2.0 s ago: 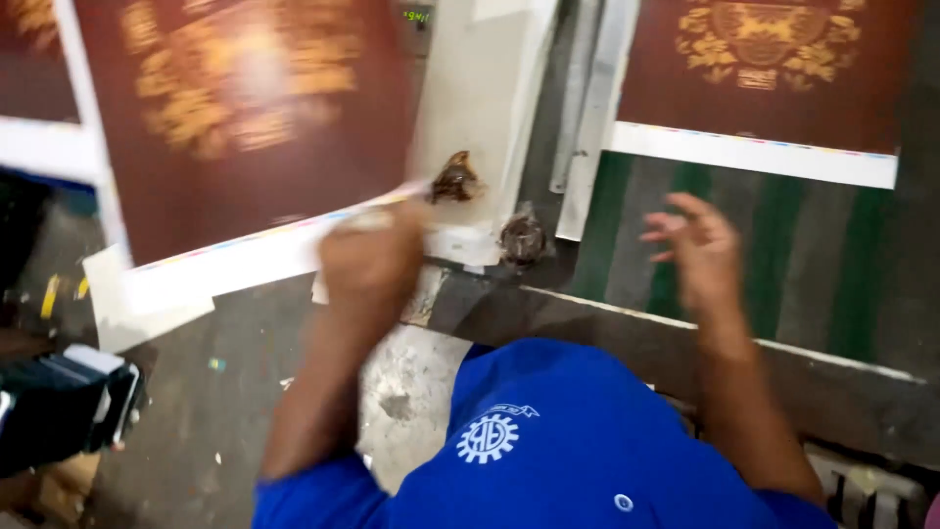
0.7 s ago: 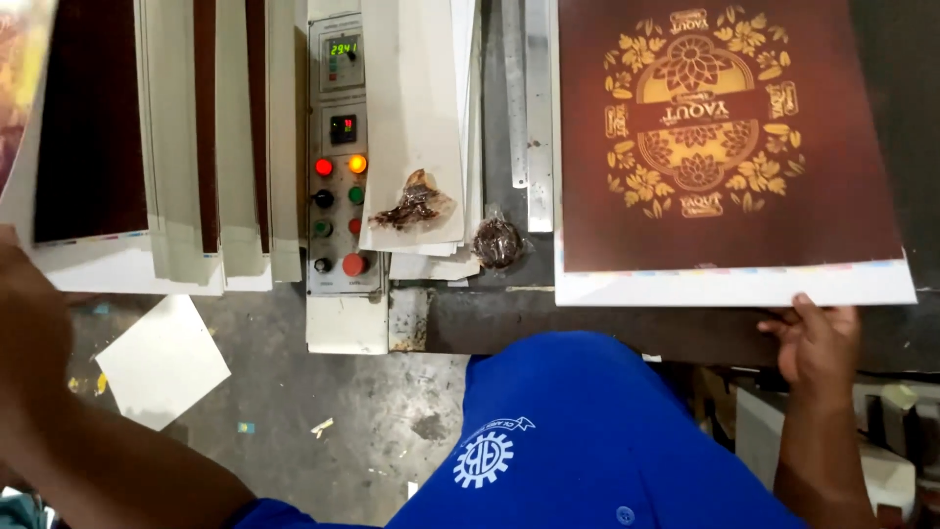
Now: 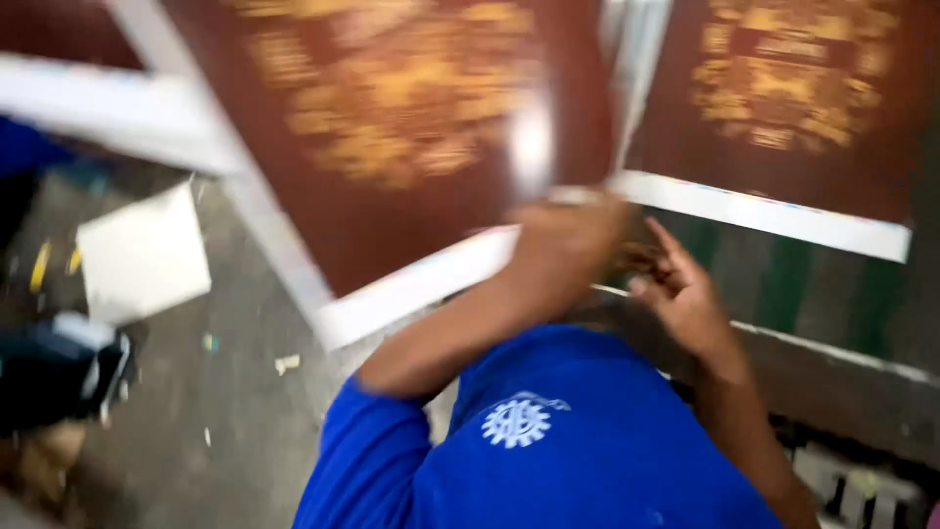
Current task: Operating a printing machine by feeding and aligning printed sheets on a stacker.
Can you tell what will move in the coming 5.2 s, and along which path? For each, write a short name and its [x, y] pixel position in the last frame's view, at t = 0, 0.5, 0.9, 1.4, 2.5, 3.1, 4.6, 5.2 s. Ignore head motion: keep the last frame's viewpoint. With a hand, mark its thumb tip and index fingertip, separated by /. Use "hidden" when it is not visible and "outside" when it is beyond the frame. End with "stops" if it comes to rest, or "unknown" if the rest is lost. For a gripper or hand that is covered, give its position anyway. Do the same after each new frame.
maroon and gold printed sheet: [397, 96] [650, 145] [736, 125] [788, 101] [630, 45] stops
chocolate bun in clear plastic wrapper: [467, 137] [467, 137] [467, 137] [467, 137] [467, 137] [491, 123] [432, 184] [272, 238]
left hand: [615, 238]/[612, 216] [448, 195]/[440, 197] [354, 170]/[338, 160] [361, 162]/[335, 156] [394, 161]/[376, 140] [477, 117]/[473, 102] [378, 210]/[352, 193] [182, 256]/[152, 217]
right hand: [646, 268]/[652, 233] [799, 263]/[801, 251] [860, 320]/[866, 307] [848, 332]/[855, 322] [821, 258]/[821, 256] [718, 273]/[721, 259] [416, 195]/[419, 180] [266, 262]/[259, 245]

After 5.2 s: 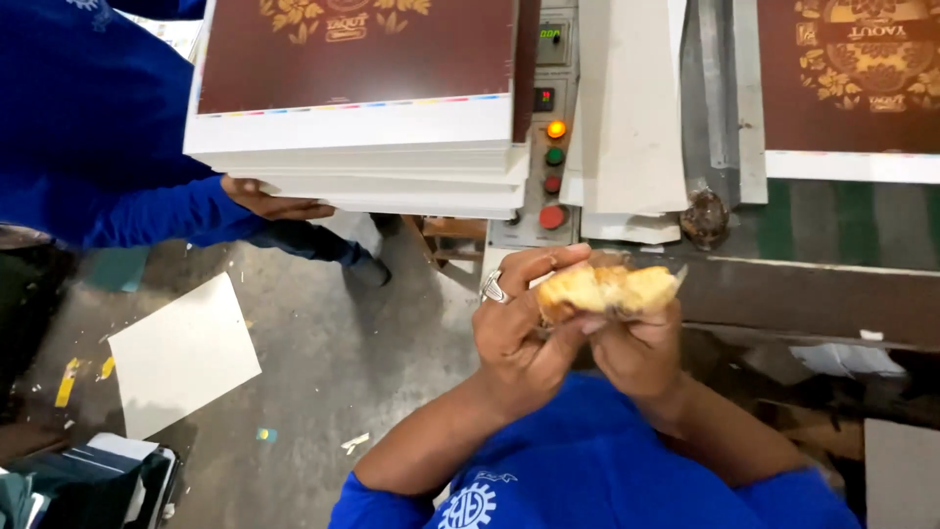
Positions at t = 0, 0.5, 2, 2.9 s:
chocolate bun in clear plastic wrapper: [605, 291] [537, 449] [515, 296] [403, 248]
thick stack of maroon printed sheets: [360, 81] [360, 81] [360, 81] [365, 56]
left hand: [597, 314]/[585, 276] [522, 460]/[516, 403] [519, 312]/[515, 298] [300, 236]/[323, 225]
right hand: [587, 318]/[590, 300] [566, 403]/[543, 349] [617, 114]/[638, 79] [535, 195]/[513, 202]

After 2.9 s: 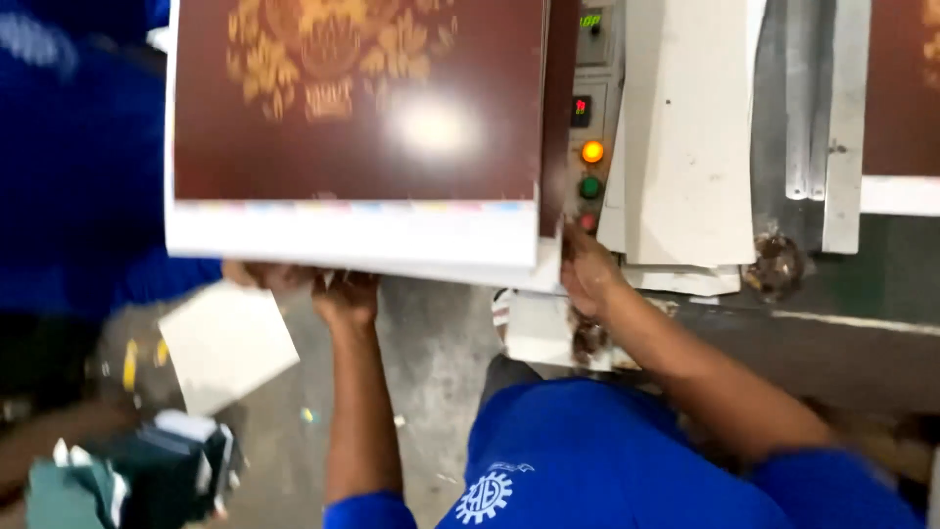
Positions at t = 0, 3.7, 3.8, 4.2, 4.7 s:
thick stack of maroon printed sheets: [360, 103] outside outside [408, 27] [409, 44]
right hand: [564, 228]/[539, 230] [590, 203]/[554, 201] [593, 212]/[557, 211] [635, 272]/[610, 257] [704, 275]/[668, 251]

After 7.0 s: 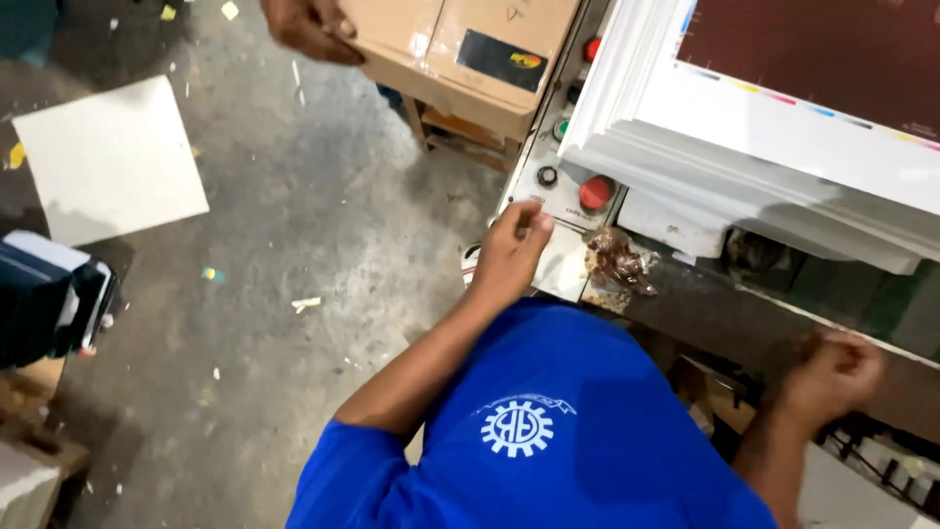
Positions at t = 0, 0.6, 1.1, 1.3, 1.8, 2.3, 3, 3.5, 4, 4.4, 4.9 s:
chocolate bun in clear plastic wrapper: [618, 263] [618, 263] [618, 263] [618, 263] [618, 263] [618, 263] [620, 251] [609, 262] [614, 263] [608, 262] [577, 234]
right hand: [834, 333]/[835, 338] [659, 292]/[674, 276] [667, 327]/[681, 314] [670, 320]/[681, 309] [679, 286]/[685, 276] [676, 279]/[680, 269] [670, 280]/[670, 270] [644, 286]/[661, 270] [636, 288]/[651, 276] [620, 285]/[635, 272] [603, 251]/[625, 242]

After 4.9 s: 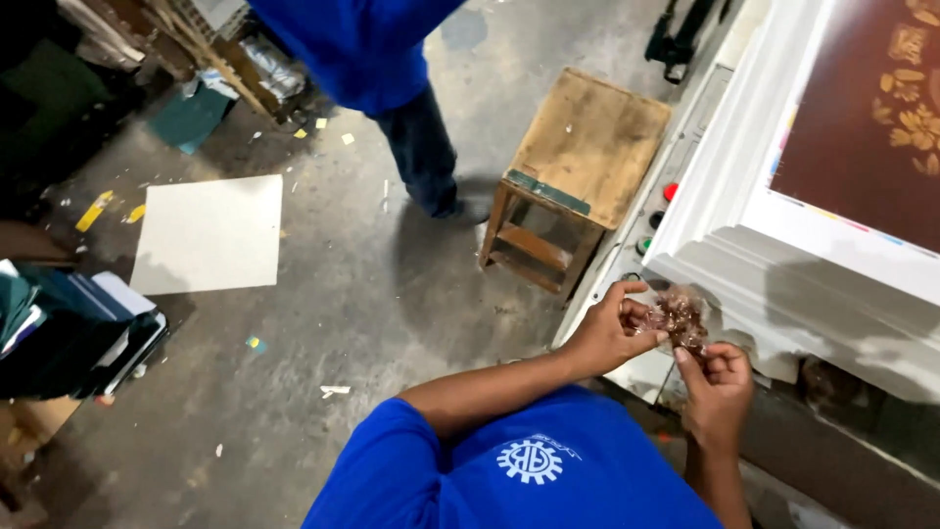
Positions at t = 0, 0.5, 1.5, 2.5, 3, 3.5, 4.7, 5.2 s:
chocolate bun in clear plastic wrapper: [679, 317] [655, 259] [655, 271] [628, 268] [631, 260] [648, 282] [672, 484] [631, 465]
left hand: [663, 338]/[646, 289] [622, 290]/[597, 219] [618, 280]/[606, 247] [596, 284]/[598, 261] [583, 264]/[595, 239] [591, 298]/[606, 258] [505, 452]/[571, 512] [551, 513]/[574, 516]
right hand: [682, 354]/[704, 348] [656, 299]/[706, 267] [641, 287]/[657, 270] [655, 292]/[662, 270] [636, 282]/[672, 253] [649, 301]/[680, 284] [722, 517]/[761, 523] [681, 485]/[721, 477]

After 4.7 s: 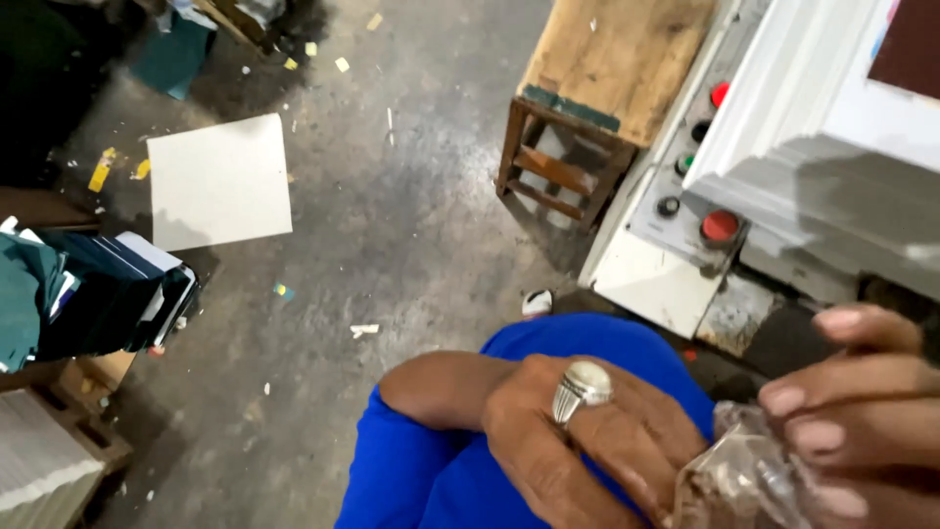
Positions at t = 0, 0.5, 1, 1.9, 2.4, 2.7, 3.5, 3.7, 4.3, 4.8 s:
chocolate bun in clear plastic wrapper: [739, 478] [712, 467] [635, 240] [450, 366] [473, 371] [450, 295] [313, 35] outside outside outside
left hand: [528, 420]/[605, 481] [584, 498]/[611, 499] [594, 311]/[598, 267] [450, 393]/[436, 395] [478, 378]/[466, 382] [459, 312]/[454, 304] [316, 55]/[316, 58] outside outside outside
right hand: [782, 483]/[831, 492] [733, 450]/[784, 443] [658, 248]/[660, 229] [486, 344]/[463, 325] [488, 361]/[467, 346] [468, 294]/[462, 279] [315, 19]/[306, 12] outside outside outside

